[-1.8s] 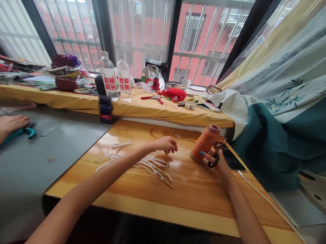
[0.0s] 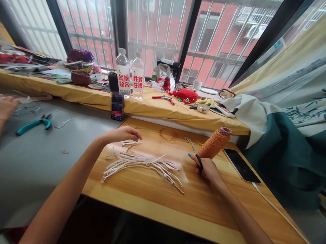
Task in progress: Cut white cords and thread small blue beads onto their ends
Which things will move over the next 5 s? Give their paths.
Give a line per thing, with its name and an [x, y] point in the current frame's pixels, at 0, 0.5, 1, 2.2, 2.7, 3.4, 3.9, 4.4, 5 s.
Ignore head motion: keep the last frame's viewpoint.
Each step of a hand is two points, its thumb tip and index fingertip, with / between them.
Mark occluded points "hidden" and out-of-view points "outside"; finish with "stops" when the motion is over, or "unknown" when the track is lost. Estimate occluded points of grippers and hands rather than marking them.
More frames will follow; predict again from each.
orange thread spool: [214, 144] [214, 144] [214, 144] [220, 142] [220, 145] [222, 141] stops
black-handled scissors: [198, 159] [201, 161] [204, 162] [225, 157] [222, 157] [207, 156] [206, 155] [205, 154] [217, 157]
left hand: [138, 139]/[142, 141] [153, 130]/[157, 130] [160, 131]/[163, 132] [182, 145]/[184, 149] [153, 137]/[157, 140] [144, 136]/[150, 140] [144, 137]/[149, 142] [163, 126]/[164, 129] [164, 120]/[161, 120]
right hand: [191, 155]/[196, 169] [194, 157]/[198, 170] [198, 158]/[199, 168] [214, 152]/[226, 148] [209, 154]/[216, 150] [201, 150]/[199, 162] unknown

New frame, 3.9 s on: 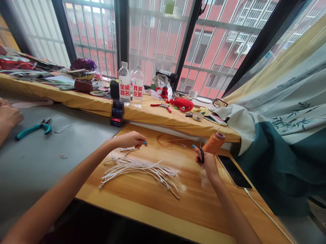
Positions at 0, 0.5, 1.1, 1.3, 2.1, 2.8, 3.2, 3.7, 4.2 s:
orange thread spool: [213, 145] [213, 145] [213, 145] [213, 145] [209, 155] [209, 158] [202, 151] [207, 152] [203, 147]
black-handled scissors: [200, 161] [199, 160] [209, 163] [234, 167] [219, 166] [224, 169] [237, 162] [212, 163] [209, 159]
left hand: [141, 142]/[147, 147] [160, 133]/[161, 136] [161, 127]/[158, 127] [176, 132]/[175, 133] [200, 153]/[202, 151] [201, 150]/[202, 151] [187, 148]/[188, 149] [183, 162]/[187, 165] [158, 141]/[158, 144]

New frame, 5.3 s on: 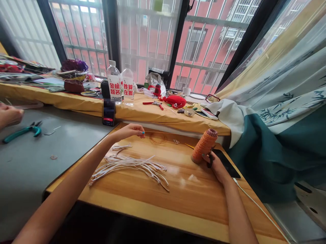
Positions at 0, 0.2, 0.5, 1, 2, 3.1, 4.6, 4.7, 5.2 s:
orange thread spool: [204, 146] [202, 143] [202, 143] [202, 143] [202, 143] [202, 150] [200, 148] [200, 148] [193, 143]
black-handled scissors: [210, 158] [228, 157] [204, 167] [195, 148] [202, 158] [209, 159] [213, 159] [213, 159] [207, 165]
left hand: [143, 134]/[144, 135] [143, 135]/[144, 136] [142, 133]/[142, 134] [140, 134]/[141, 136] [146, 131]/[146, 131] [198, 141]/[199, 144] [161, 140]/[166, 144] [157, 140]/[162, 144] [146, 139]/[153, 140]
right hand: [203, 155]/[204, 150] [222, 151]/[218, 153] [196, 159]/[196, 169] [189, 143]/[191, 154] [196, 151]/[196, 156] [199, 151]/[202, 148] unknown

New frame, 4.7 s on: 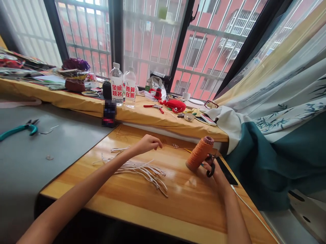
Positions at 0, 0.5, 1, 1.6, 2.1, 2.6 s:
orange thread spool: [200, 154] [192, 148] stops
black-handled scissors: [211, 165] [206, 171] [179, 145] [202, 161] [192, 161] [180, 160]
left hand: [157, 144]/[162, 148] [146, 142]/[153, 143] [143, 139]/[148, 140] [144, 145]/[150, 147] [141, 147]/[147, 150] [132, 144]/[139, 147]
right hand: [204, 162]/[206, 156] [202, 165]/[197, 176] [172, 148]/[178, 141] [192, 157]/[199, 155] unknown

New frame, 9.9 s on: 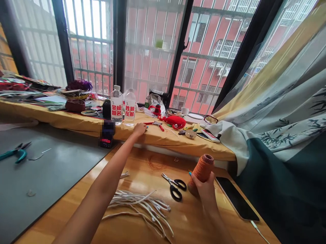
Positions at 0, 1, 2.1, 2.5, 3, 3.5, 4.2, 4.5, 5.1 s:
orange thread spool: [201, 174] [172, 119] stops
bundle of long white cords: [138, 203] [138, 203] [161, 196] [150, 200] [139, 214] [147, 219] stops
bunch of short white cords: [124, 176] [124, 176] [124, 176] [131, 177] [130, 150] [141, 174] [152, 183] [154, 185] [143, 189]
left hand: [150, 126]/[149, 126] [150, 125]/[148, 124] [164, 201]/[166, 187] [138, 166]/[134, 164] [132, 151]/[133, 150] [154, 171]/[154, 170] [154, 188]/[156, 187] [150, 188]/[150, 187] [156, 177]/[160, 173]
right hand: [191, 171]/[202, 170] [168, 129]/[178, 123] [174, 190]/[167, 181] [156, 210]/[155, 186] [149, 209]/[142, 204] [161, 180]/[159, 178] [156, 183]/[154, 180] [166, 185]/[163, 183] [151, 186]/[146, 181]

